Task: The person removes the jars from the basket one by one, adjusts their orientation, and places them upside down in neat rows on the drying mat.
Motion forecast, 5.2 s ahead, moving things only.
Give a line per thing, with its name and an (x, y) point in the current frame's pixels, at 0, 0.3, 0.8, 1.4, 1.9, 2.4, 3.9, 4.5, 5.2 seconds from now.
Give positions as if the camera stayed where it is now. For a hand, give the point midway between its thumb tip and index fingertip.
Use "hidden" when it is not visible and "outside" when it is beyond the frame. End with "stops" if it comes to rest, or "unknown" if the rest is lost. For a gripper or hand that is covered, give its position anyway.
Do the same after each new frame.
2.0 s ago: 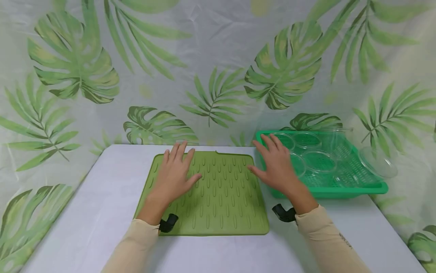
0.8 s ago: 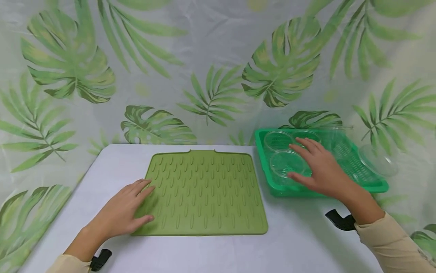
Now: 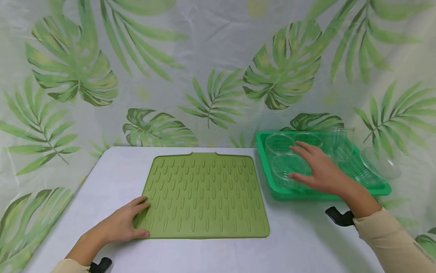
clear plastic jar: (287, 173) (287, 173) (287, 173) (286, 173) (286, 172) (288, 164) (285, 158) (279, 149) (264, 144)
right hand: (291, 161) (288, 164) (287, 168) (287, 167) (287, 166) (292, 154) (290, 150) (282, 140) (263, 138)

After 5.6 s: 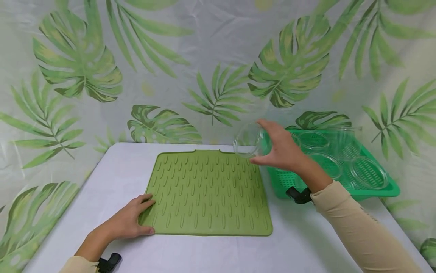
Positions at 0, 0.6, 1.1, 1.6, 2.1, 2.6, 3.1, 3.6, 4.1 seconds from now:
clear plastic jar: (258, 144) (243, 151) (232, 155) (221, 167) (219, 169) (216, 171) (218, 176) (223, 181) (225, 183)
left hand: (160, 214) (160, 207) (188, 166) (214, 168) (217, 169) (218, 172) (216, 175) (213, 180) (211, 182)
right hand: (256, 140) (241, 148) (233, 153) (220, 166) (219, 170) (220, 173) (226, 176) (232, 181) (238, 182)

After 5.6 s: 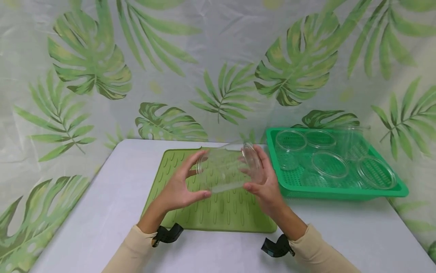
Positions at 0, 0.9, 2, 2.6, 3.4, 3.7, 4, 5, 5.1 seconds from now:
clear plastic jar: (228, 168) (239, 162) (213, 152) (203, 156) (186, 157) (184, 157) (182, 154) (176, 155) (175, 156)
left hand: (211, 171) (168, 205) (165, 211) stops
right hand: (252, 161) (255, 155) (220, 144) (208, 146) (192, 146) (190, 146) (189, 143) (184, 146) (184, 146)

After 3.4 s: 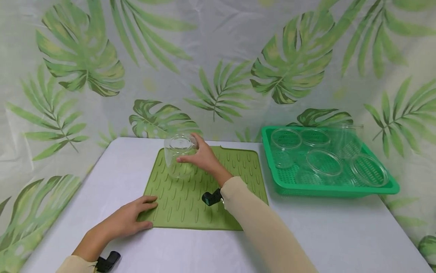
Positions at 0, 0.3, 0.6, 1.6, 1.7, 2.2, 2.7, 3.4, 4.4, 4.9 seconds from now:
clear plastic jar: (181, 155) (179, 155) (177, 153) (171, 153) stops
right hand: (187, 144) (185, 144) (184, 142) (179, 145) (179, 144) (177, 145) (177, 145) (180, 146) (210, 140) (259, 136)

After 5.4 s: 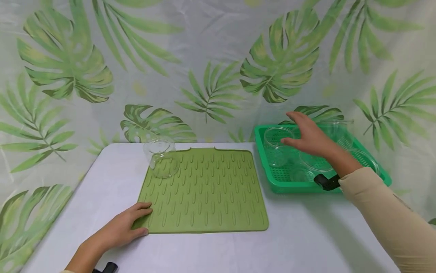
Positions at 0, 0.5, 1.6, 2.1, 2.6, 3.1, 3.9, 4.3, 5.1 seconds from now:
clear plastic jar: (278, 146) (278, 146) (277, 147) (276, 145) (278, 135) (283, 128) (285, 127) (280, 126) (265, 131)
right hand: (285, 127) (284, 129) (283, 139) (280, 136) (283, 126) (291, 116) (291, 117) (285, 117) (269, 129)

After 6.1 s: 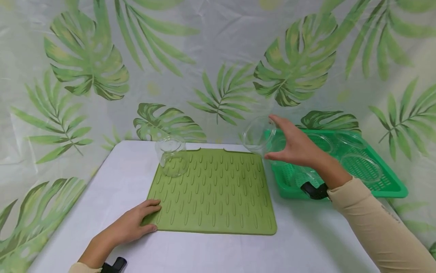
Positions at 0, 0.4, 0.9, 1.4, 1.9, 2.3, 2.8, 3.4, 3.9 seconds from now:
clear plastic jar: (264, 139) (260, 141) (248, 148) (241, 152) (235, 155) (232, 159) (228, 162) (226, 168) (227, 169)
left hand: (164, 215) (165, 215) (174, 195) (194, 173) (213, 160) (217, 163) (226, 159) (228, 169) (226, 168)
right hand: (268, 135) (264, 136) (252, 144) (245, 149) (240, 152) (237, 158) (233, 161) (230, 167) (236, 166)

